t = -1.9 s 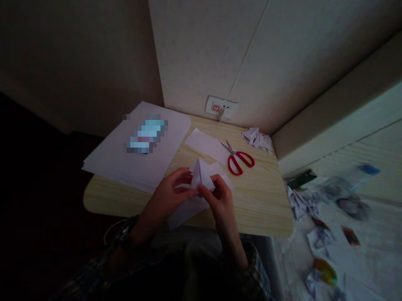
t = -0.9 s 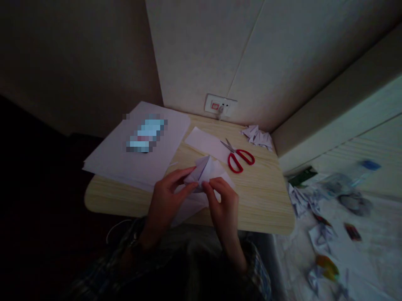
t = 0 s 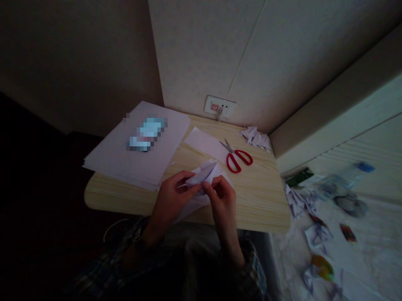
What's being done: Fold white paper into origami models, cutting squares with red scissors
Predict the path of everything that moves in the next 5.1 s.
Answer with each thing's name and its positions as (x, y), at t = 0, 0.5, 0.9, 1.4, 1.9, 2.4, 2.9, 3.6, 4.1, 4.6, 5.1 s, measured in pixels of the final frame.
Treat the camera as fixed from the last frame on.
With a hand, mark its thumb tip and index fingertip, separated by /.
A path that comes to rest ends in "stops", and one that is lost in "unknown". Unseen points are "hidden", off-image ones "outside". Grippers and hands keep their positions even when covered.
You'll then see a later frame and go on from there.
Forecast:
left hand: (202, 185)/(198, 179) (194, 177)/(194, 179) (193, 179)/(194, 184) (198, 181)/(195, 183) (198, 182)/(196, 186) (197, 181)/(196, 184) (200, 184)/(197, 188) (202, 185)/(198, 183) (206, 190)/(200, 185) (206, 187)/(203, 186) (205, 186)/(192, 191)

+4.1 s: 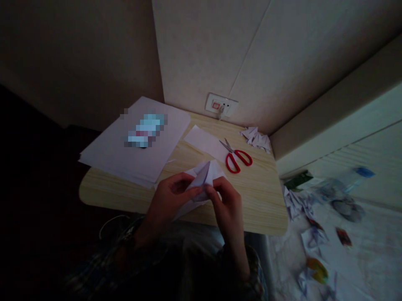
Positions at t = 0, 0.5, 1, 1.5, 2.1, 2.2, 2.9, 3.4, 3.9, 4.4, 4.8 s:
folded white paper origami model: (202, 179) (201, 181) (200, 182) (200, 176) (197, 176) (196, 176) (196, 173) (197, 173) (198, 171) (186, 190) (186, 194)
left hand: (204, 189)/(198, 184) (204, 187)/(201, 185) (203, 185)/(189, 190) (201, 189)/(198, 181) (195, 183)/(194, 178) (194, 183)/(194, 177) (190, 181)/(189, 173) (188, 183)/(192, 172) (191, 182)/(186, 175) (177, 199)/(172, 196) (174, 202)/(166, 205)
right hand: (206, 186)/(208, 194) (203, 186)/(206, 196) (201, 183)/(206, 192) (203, 182)/(206, 189) (202, 182)/(195, 183) (202, 182)/(195, 181) (198, 183)/(194, 180) (200, 182)/(195, 181) (200, 184)/(194, 177) (189, 204)/(185, 198) (189, 207)/(184, 199)

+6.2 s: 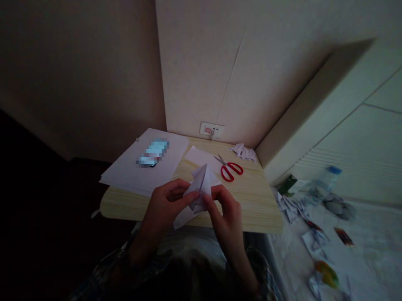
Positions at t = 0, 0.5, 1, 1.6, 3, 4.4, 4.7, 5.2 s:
folded white paper origami model: (200, 187) (201, 193) (199, 191) (202, 193) (206, 192) (203, 200) (205, 207) (205, 213)
left hand: (201, 194)/(195, 192) (197, 197)/(193, 195) (196, 193)/(192, 197) (199, 191)/(192, 197) (205, 197)/(197, 190) (204, 199)/(198, 199) (207, 204)/(200, 206) (212, 212)/(202, 210)
right hand: (202, 196)/(202, 203) (201, 200)/(205, 209) (199, 199)/(204, 208) (203, 197)/(206, 209) (207, 198)/(208, 205) (206, 201)/(208, 200) (206, 202)/(214, 208) (207, 201)/(214, 212)

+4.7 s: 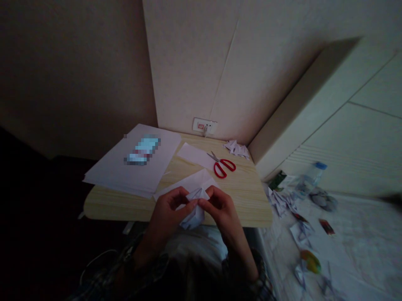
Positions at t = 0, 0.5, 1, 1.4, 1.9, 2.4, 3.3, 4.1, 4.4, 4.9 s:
folded white paper origami model: (195, 205) (196, 211) (193, 206) (198, 193) (197, 187) (192, 186) (192, 185) (188, 212) (182, 204) (181, 197)
left hand: (198, 202)/(190, 204) (202, 209)/(192, 208) (198, 201)/(190, 201) (199, 207)/(193, 190) (191, 196)/(190, 182) (189, 193)/(177, 178) (186, 197)/(189, 191) (195, 201)/(189, 193) (188, 195)/(181, 187) (184, 191)/(178, 183)
right hand: (196, 200)/(205, 206) (198, 199)/(205, 210) (193, 204)/(198, 216) (200, 197)/(208, 211) (195, 201)/(201, 208) (191, 205)/(200, 188) (201, 200)/(204, 193) (210, 205)/(201, 214) (204, 210)/(203, 202) (200, 211)/(193, 204)

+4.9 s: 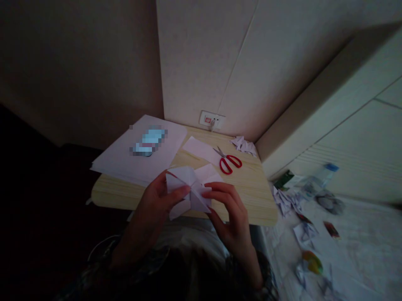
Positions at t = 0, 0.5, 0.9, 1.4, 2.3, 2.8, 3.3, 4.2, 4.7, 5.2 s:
folded white paper origami model: (190, 190) (189, 189) (187, 190) (190, 193) (197, 198) (198, 199) (198, 197) (197, 198) (195, 199) (192, 197)
left hand: (193, 184)/(186, 176) (195, 186)/(185, 180) (194, 186)/(185, 174) (198, 192)/(192, 185) (205, 201)/(201, 192) (203, 201)/(202, 194) (205, 200)/(201, 193) (207, 197)/(200, 197) (203, 197)/(194, 197) (199, 195)/(193, 195)
right hand: (208, 206)/(202, 198) (208, 210)/(206, 194) (213, 206)/(205, 200) (215, 203)/(209, 201) (216, 199)/(217, 206) (216, 195)/(216, 200) (215, 197)/(214, 202) (213, 196)/(217, 202) (216, 195)/(222, 203) (214, 193)/(230, 199)

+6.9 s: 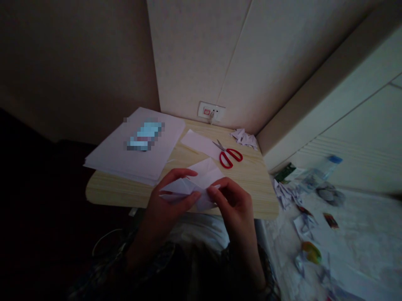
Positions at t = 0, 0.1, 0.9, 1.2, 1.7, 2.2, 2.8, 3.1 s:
folded white paper origami model: (190, 193) (193, 191) (193, 198) (194, 199) (193, 201) (190, 207) (195, 205) (192, 204)
left hand: (201, 194)/(193, 177) (202, 202)/(195, 170) (202, 193)/(194, 188) (205, 191)/(194, 183) (209, 193)/(202, 181) (207, 201)/(205, 189) (210, 196)/(204, 185) (205, 195)/(197, 183)
right hand: (207, 188)/(209, 195) (211, 184)/(213, 193) (204, 191)/(204, 180) (207, 193)/(209, 188) (212, 188)/(206, 194) (208, 188)/(202, 197) (207, 185)/(214, 190) (206, 180)/(212, 188)

